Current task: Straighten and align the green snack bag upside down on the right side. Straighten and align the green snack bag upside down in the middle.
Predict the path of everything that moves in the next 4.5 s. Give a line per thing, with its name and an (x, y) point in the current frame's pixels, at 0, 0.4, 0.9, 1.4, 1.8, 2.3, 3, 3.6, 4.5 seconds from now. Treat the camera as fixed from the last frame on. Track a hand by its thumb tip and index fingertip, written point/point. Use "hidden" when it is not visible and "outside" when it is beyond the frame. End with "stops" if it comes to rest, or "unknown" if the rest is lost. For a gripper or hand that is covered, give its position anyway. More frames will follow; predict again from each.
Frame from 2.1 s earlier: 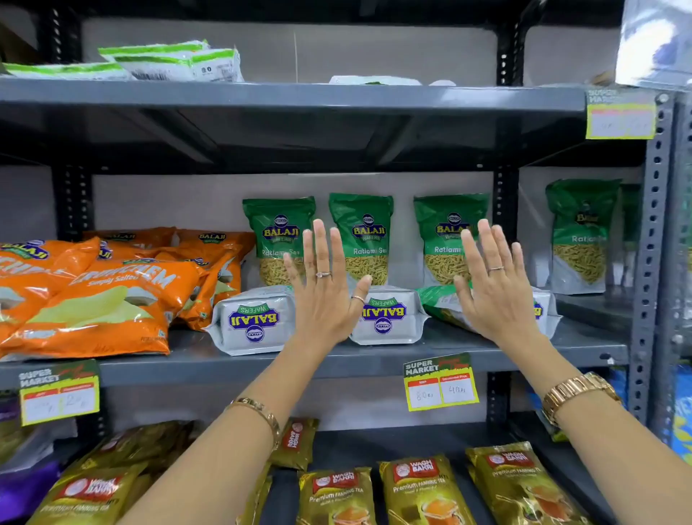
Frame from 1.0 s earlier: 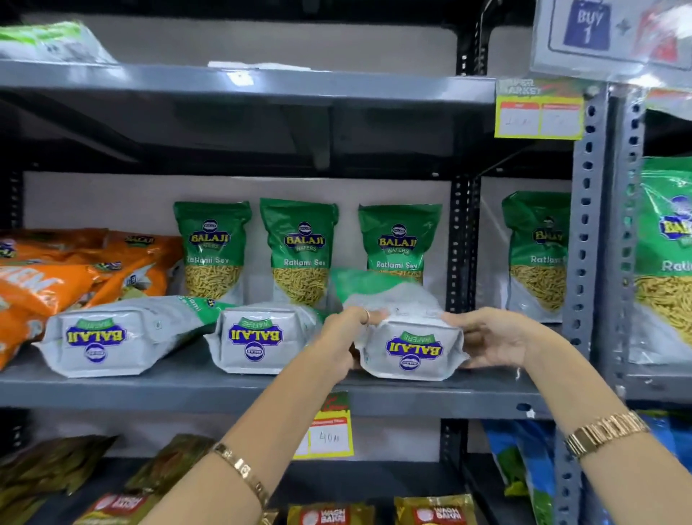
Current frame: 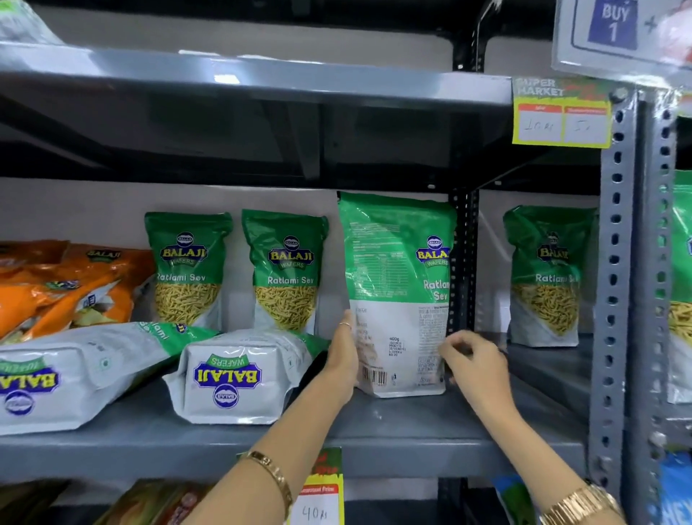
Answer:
green and white Balaji Ratlami Sev bag: (397, 294) (405, 296) (407, 296) (413, 292) (413, 291) (413, 289) (430, 290) (426, 300) (426, 300)
green and white Balaji Ratlami Sev bag: (240, 373) (240, 373) (240, 373) (240, 373) (240, 373) (240, 373) (240, 373) (237, 375) (274, 283)
left hand: (350, 312)/(376, 331) (358, 318)/(384, 352) (378, 315)/(376, 326) (390, 318)/(365, 324) (399, 332)/(368, 335) (404, 359)/(362, 347) (396, 364)/(354, 340) (234, 341)/(215, 359) (239, 356)/(227, 315)
right hand: (442, 345)/(439, 350) (435, 330)/(420, 340) (415, 365)/(424, 328) (432, 345)/(426, 345) (426, 354)/(428, 354) (440, 346)/(436, 358) (477, 362)/(484, 351) (279, 332)/(285, 359) (289, 361)/(302, 313)

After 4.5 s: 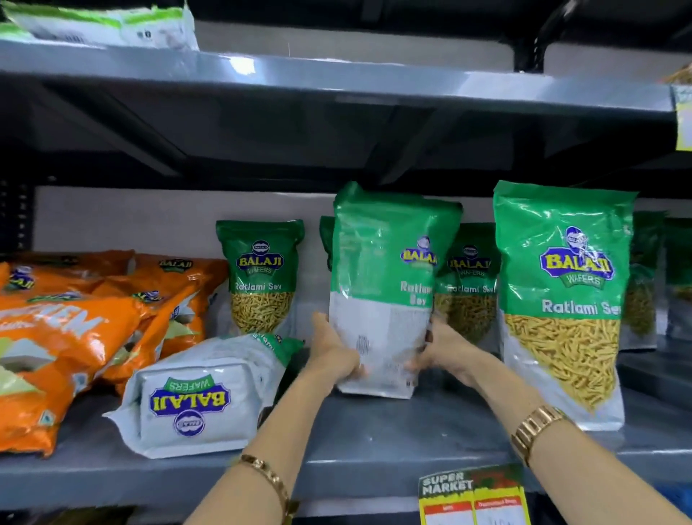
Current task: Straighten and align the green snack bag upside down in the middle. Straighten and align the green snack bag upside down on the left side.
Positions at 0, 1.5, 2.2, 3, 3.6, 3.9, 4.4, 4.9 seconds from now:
green and white Balaji Ratlami Sev bag: (386, 292) (372, 294) (364, 298) (376, 302) (387, 306) stops
green and white Balaji Ratlami Sev bag: (205, 394) (205, 394) (205, 394) (205, 394) (205, 394) (205, 394) (214, 391) (222, 355)
left hand: (357, 368)/(337, 327) (398, 368)/(361, 347) (324, 345)/(319, 345) (348, 360)/(331, 367) (344, 349)/(311, 345) (297, 284)/(259, 269) (182, 356)/(163, 383) (188, 355)/(187, 358)
right hand: (407, 372)/(405, 323) (391, 317)/(375, 329) (405, 302)/(404, 330) (421, 323)/(405, 349) (430, 340)/(430, 336) (437, 346)/(439, 322) (233, 333)/(229, 381) (233, 359)/(234, 361)

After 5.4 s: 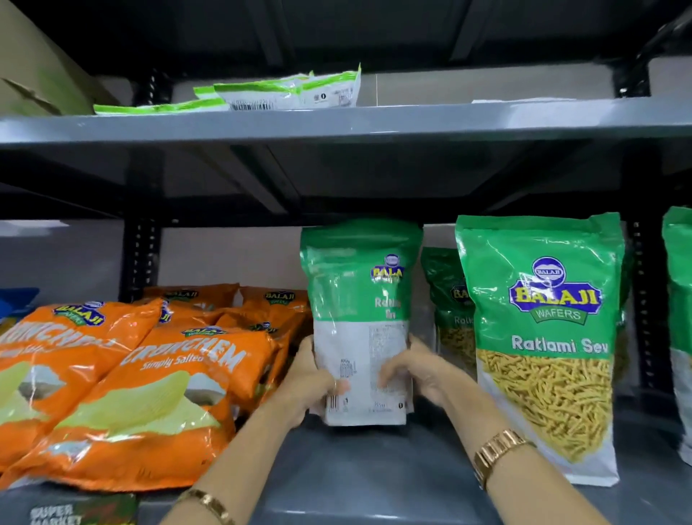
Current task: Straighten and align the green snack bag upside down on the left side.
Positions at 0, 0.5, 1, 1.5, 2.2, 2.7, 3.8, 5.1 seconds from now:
green and white Balaji Ratlami Sev bag: (362, 323) (365, 334) (370, 337) (366, 334) (360, 328) (355, 330) (364, 343) (366, 343)
left hand: (345, 391)/(333, 346) (348, 370)/(316, 337) (341, 344)/(369, 358) (392, 392)/(356, 366) (327, 373)/(321, 366) (332, 381)/(312, 371) (368, 436)/(331, 370) (368, 402)/(312, 337)
right hand: (381, 391)/(375, 349) (402, 346)/(404, 354) (407, 333)/(397, 351) (386, 343)/(367, 356) (393, 337)/(390, 350) (387, 340)/(370, 357) (421, 239)/(443, 265) (576, 367)/(635, 342)

